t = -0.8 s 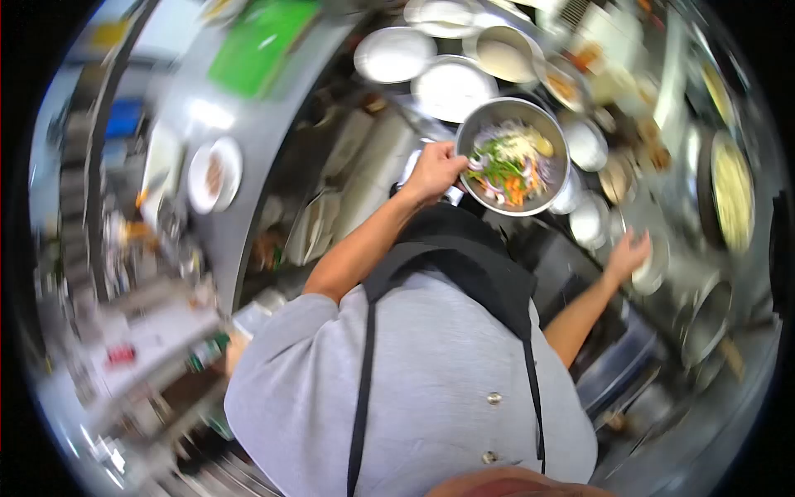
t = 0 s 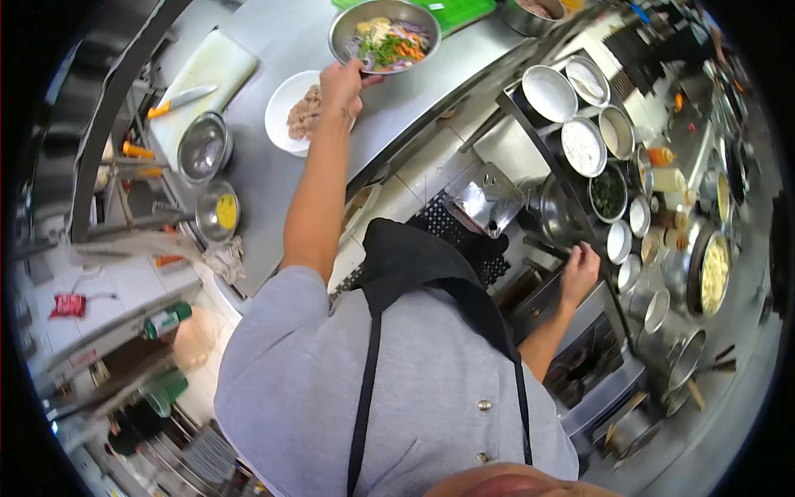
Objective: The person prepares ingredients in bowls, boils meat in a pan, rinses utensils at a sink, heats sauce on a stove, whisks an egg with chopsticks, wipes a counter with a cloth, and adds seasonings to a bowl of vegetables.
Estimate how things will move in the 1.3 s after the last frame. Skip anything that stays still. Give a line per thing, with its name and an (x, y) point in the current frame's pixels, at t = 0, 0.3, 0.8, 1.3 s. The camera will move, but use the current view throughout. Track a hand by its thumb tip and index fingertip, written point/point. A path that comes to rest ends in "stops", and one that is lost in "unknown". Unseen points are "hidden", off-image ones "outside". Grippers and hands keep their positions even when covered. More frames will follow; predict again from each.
steel bowl of chopped vegetables: (385, 36) (397, 9) stops
left hand: (363, 62)/(366, 63) (377, 29)/(379, 32) (437, 267)/(435, 270) (417, 341)/(413, 337)
right hand: (579, 249)/(584, 244) (533, 295)/(541, 289) (461, 348)/(470, 341) (452, 406)/(443, 395)

